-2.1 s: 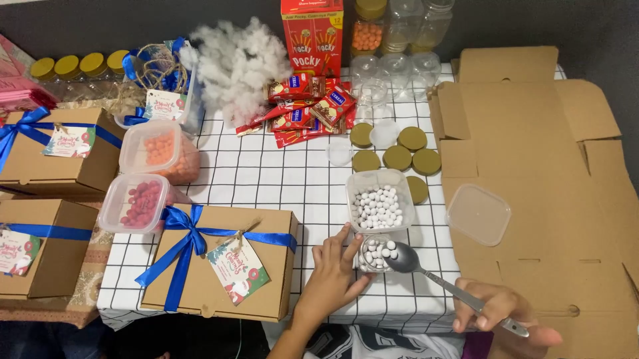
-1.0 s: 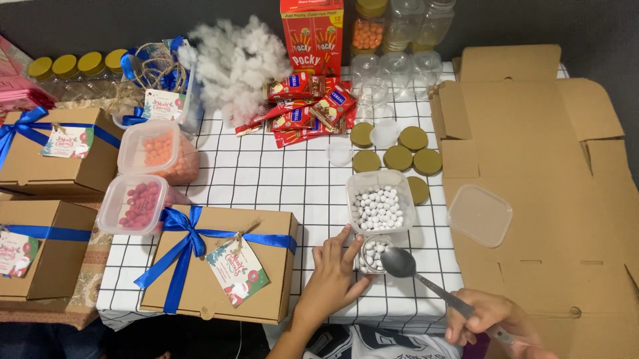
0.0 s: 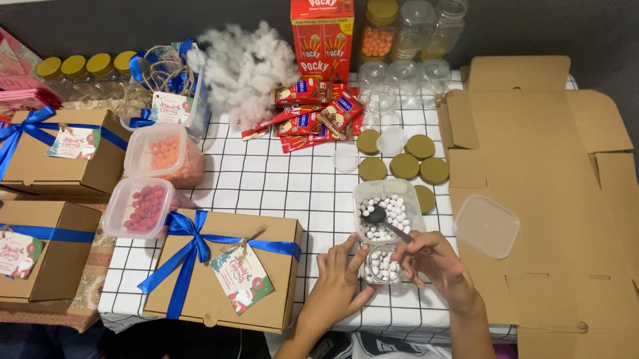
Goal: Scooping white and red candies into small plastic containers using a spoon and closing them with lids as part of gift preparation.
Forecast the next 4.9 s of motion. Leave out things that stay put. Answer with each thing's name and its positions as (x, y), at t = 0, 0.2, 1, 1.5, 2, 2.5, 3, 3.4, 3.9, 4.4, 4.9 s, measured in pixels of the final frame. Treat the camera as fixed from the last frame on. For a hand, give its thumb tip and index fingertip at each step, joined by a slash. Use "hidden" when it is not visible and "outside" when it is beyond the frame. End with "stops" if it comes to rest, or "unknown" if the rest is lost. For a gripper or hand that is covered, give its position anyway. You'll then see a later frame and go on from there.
long metal spoon: (400, 233) (404, 235) (408, 238) (402, 236) (428, 248) (476, 295) (474, 306) (424, 245) (401, 232) (410, 237) (430, 248)
right hand: (460, 268)/(411, 252) (475, 275)/(423, 267) (480, 280)/(428, 267) (475, 276)/(427, 272) (520, 296)/(462, 293) outside/(524, 342) outside/(513, 350) (484, 297)/(434, 268) (463, 274)/(422, 262) (490, 280)/(440, 276) (524, 304)/(466, 296)

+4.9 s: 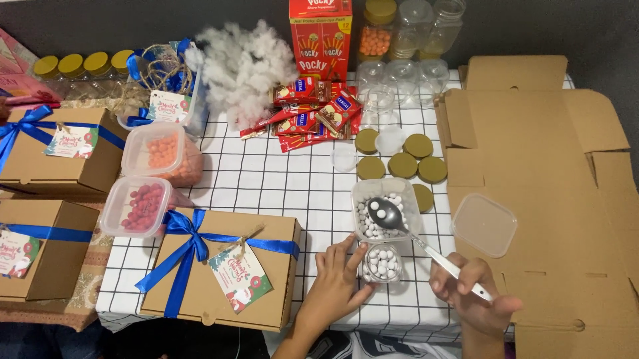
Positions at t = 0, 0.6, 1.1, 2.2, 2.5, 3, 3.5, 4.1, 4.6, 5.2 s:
long metal spoon: (425, 247) (468, 300) (457, 302) (428, 286) (432, 282) (432, 292) (430, 287) (422, 260) (435, 286) (396, 232)
right hand: (518, 304)/(461, 296) outside/(510, 344) outside/(489, 346) (518, 347)/(447, 306) (522, 343)/(453, 294) (531, 357)/(453, 304) (524, 358)/(449, 304) (488, 296)/(434, 256) (533, 354)/(470, 312) (441, 281)/(414, 256)

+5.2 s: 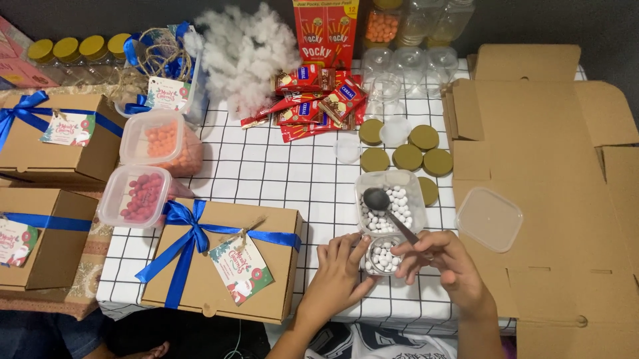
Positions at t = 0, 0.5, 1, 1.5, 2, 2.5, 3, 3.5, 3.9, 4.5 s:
long metal spoon: (401, 227) (393, 229) (420, 220) (428, 218) (426, 232) (451, 274) (452, 305) (441, 247) (413, 230) (408, 226)
right hand: (448, 278)/(419, 251) (410, 272)/(394, 264) (457, 271)/(436, 247) (459, 285)/(450, 236) (460, 307)/(430, 280) outside/(481, 343) outside/(475, 346) (506, 327)/(460, 285) (460, 277)/(421, 248) (456, 265)/(421, 247)

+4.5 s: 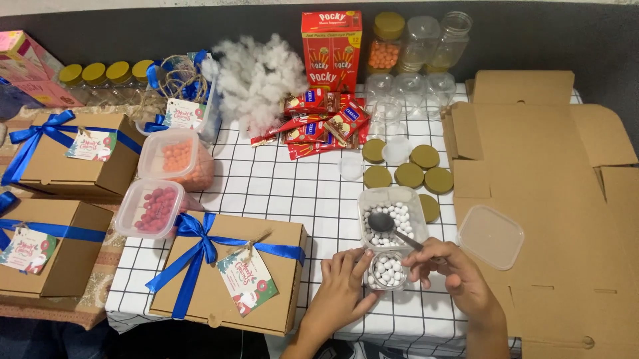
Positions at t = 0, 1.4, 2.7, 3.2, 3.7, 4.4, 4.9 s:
long metal spoon: (407, 240) (409, 242) (466, 288) (467, 299) (458, 299) (443, 296) (441, 263)
right hand: (453, 279)/(420, 261) (463, 295)/(433, 281) outside/(515, 336) outside/(506, 336) outside/(493, 333) (541, 358)/(477, 331) (548, 342)/(475, 300)

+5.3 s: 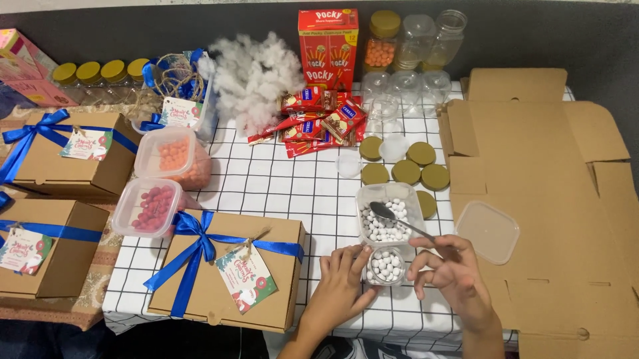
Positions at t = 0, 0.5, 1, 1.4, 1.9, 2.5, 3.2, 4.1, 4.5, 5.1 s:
long metal spoon: (412, 228) (419, 225) (421, 231) (421, 233) (432, 250) (460, 305) (450, 298) (443, 295) stops
right hand: (467, 280)/(437, 242) (468, 284)/(447, 241) (467, 291)/(443, 258) (477, 295)/(445, 276) (506, 320)/(462, 303) outside/(501, 353) outside/(482, 327) outside/(476, 323) outside/(475, 323) outside/(476, 322)

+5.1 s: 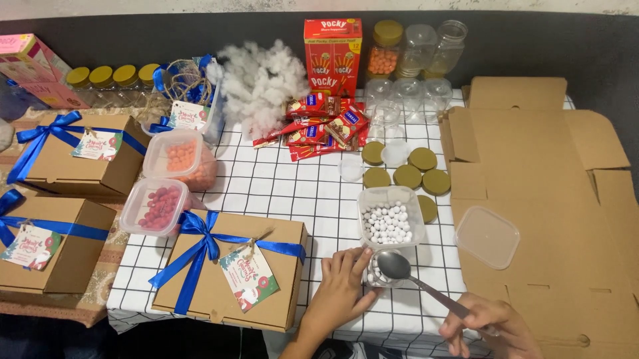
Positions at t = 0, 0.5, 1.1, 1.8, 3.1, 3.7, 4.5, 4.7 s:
long metal spoon: (435, 293) (425, 291) (437, 271) (405, 236) (411, 240) (413, 242) (415, 252) (416, 257)
right hand: outside/(469, 322) (507, 357)/(453, 318) outside/(467, 308) (450, 283)/(417, 258) (467, 298)/(436, 284) (469, 304)/(437, 291) (469, 313)/(438, 302) (473, 318)/(441, 307)

